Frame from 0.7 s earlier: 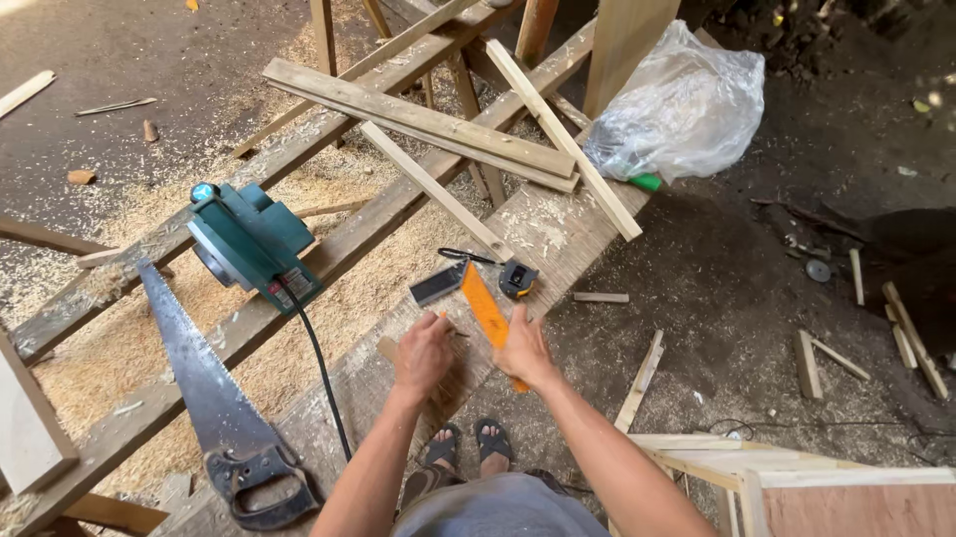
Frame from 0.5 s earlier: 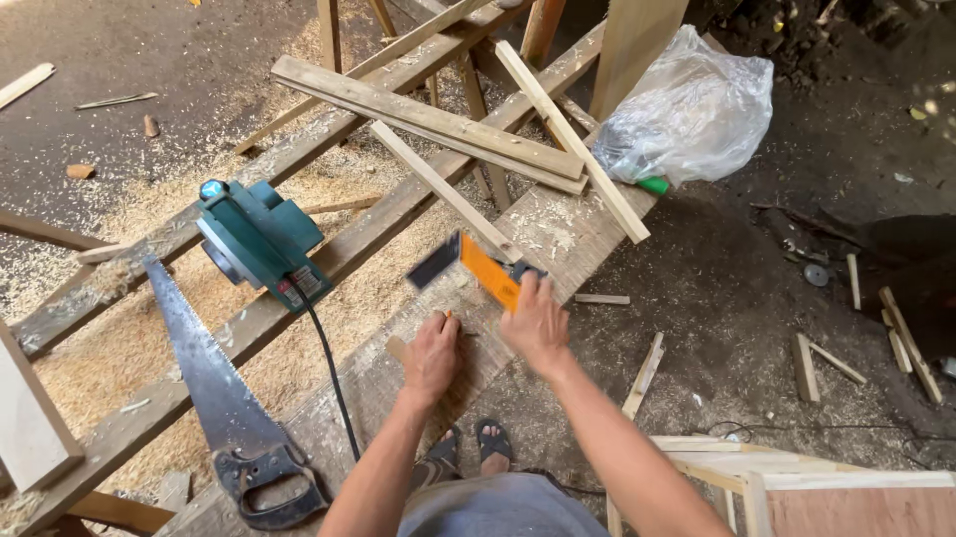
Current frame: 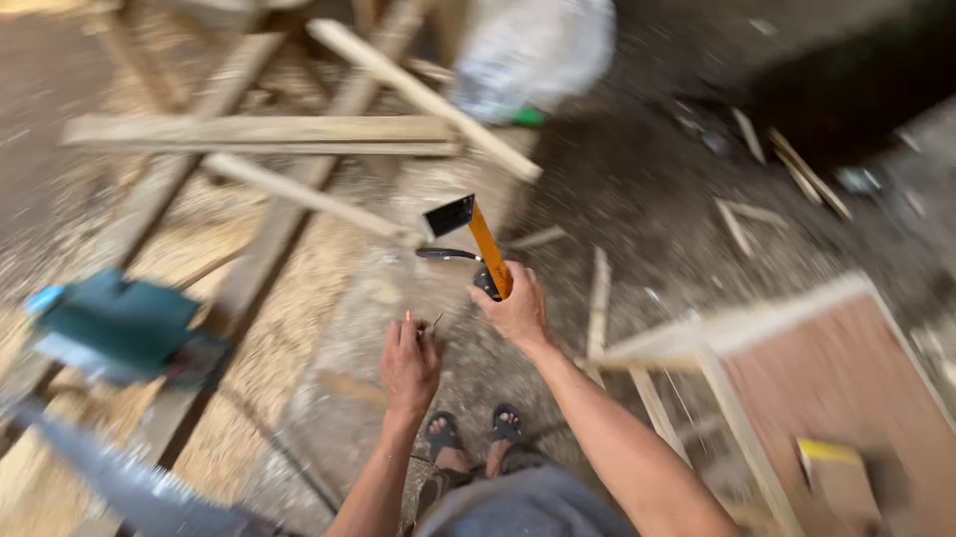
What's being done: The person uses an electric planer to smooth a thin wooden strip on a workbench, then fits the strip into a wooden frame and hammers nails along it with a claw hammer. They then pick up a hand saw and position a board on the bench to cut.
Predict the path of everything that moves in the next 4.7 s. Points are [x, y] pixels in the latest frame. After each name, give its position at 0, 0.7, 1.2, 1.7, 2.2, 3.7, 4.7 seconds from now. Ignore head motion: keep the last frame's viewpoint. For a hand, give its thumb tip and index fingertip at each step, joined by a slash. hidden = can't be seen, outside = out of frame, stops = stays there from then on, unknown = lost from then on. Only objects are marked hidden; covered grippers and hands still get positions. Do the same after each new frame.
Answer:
orange and black try square: [482, 239] [798, 385] [802, 391] [814, 405] [814, 405] hidden hidden
black tape measure: [488, 280] [759, 412] [748, 419] [778, 409] hidden hidden hidden
small orange pencil: [409, 319] hidden hidden [761, 372] [761, 372] hidden hidden
small thin wood scrap: [358, 389] [358, 389] [358, 389] [358, 389] [358, 389] [355, 185] [346, 212]
short pale wooden strip: [306, 195] [306, 195] [306, 195] [306, 195] [306, 195] [306, 195] [321, 163]
left hand: [431, 330]/[426, 326] [695, 382]/[683, 383] [741, 386]/[728, 383] [705, 382]/[697, 362] [525, 367]/[519, 356] [335, 269]/[325, 263] [316, 290]/[275, 292]
right hand: [474, 289]/[501, 267] [736, 400]/[768, 412] [755, 432]/[786, 409] [734, 398]/[742, 380] [564, 355]/[555, 343] [373, 201]/[389, 200] [365, 191]/[370, 180]

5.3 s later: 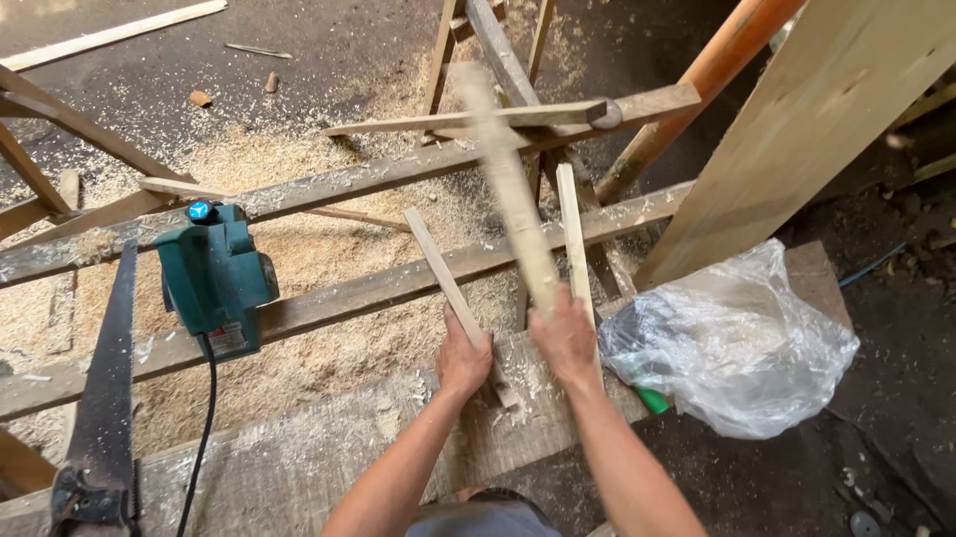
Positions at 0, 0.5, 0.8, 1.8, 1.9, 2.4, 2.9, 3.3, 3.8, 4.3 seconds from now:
short pale wooden strip: [456, 298] [460, 295] [457, 277] [499, 202] stops
long pale wooden strip: [577, 268] [582, 286] [579, 288] [541, 200] stops
teal electric planer: [215, 277] [215, 277] [215, 277] [215, 277] [215, 277] [215, 263] [321, 250] [420, 204] [410, 208] [410, 208]
left hand: [485, 333]/[442, 301] [486, 332]/[444, 299] [485, 310]/[448, 278] [437, 248]/[415, 222] [369, 272]/[347, 246] [174, 397]/[158, 385] [339, 380]/[333, 358] [350, 340]/[341, 323] [299, 341]/[285, 328] [121, 420]/[67, 416]
right hand: [531, 316]/[558, 288] [573, 339]/[601, 323] [584, 332]/[592, 321] [461, 247]/[464, 228] [416, 272]/[414, 255] [219, 296]/[244, 256] [319, 252]/[338, 247] [408, 206]/[423, 199] [328, 269]/[331, 255] [221, 392]/[223, 384]

